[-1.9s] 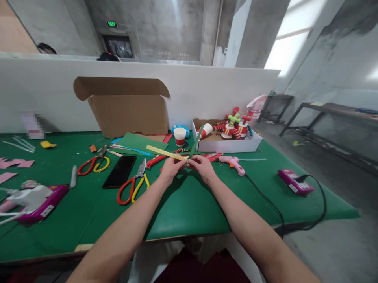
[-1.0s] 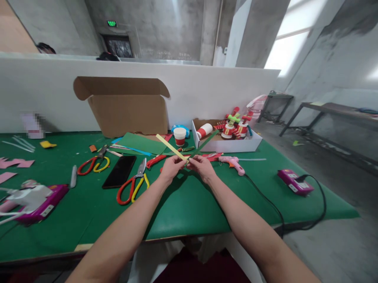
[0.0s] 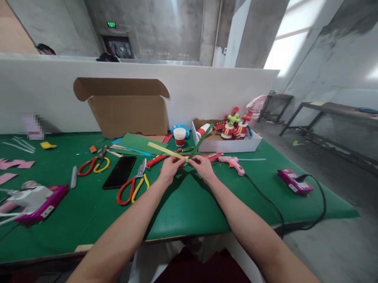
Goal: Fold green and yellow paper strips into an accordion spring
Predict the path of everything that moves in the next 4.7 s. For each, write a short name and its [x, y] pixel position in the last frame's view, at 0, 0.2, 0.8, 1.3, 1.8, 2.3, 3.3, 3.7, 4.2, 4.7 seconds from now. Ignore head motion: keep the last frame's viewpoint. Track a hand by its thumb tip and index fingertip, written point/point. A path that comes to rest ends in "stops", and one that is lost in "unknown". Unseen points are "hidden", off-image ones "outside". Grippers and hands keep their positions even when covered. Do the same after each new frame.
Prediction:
joined green and yellow paper strips: [188, 160] [190, 159] [192, 157] [193, 157] [195, 154] [186, 158] stops
left hand: [188, 157]/[184, 159] [184, 155]/[181, 156] [174, 147]/[171, 150] [161, 141]/[157, 145] [165, 147]/[163, 148] [190, 161]/[187, 162] [188, 160]/[184, 161] stops
right hand: [187, 160]/[189, 163] [188, 160]/[191, 163] [192, 158]/[194, 161] [193, 158]/[195, 161] [195, 154]/[197, 157] [187, 160]/[189, 161] [206, 146]/[207, 149] [214, 142]/[216, 145] [189, 157]/[189, 160] [202, 148]/[202, 151]

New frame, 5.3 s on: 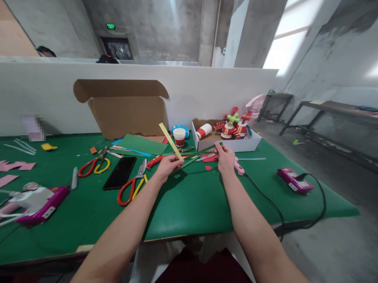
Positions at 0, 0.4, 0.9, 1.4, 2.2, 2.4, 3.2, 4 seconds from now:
right hand: [215, 141]/[215, 147] [219, 141]/[218, 144] [209, 144]/[204, 148] [184, 159]/[187, 162] [184, 160]/[185, 162] [188, 156]/[188, 164] [186, 160]/[188, 161] [185, 161]/[187, 162]

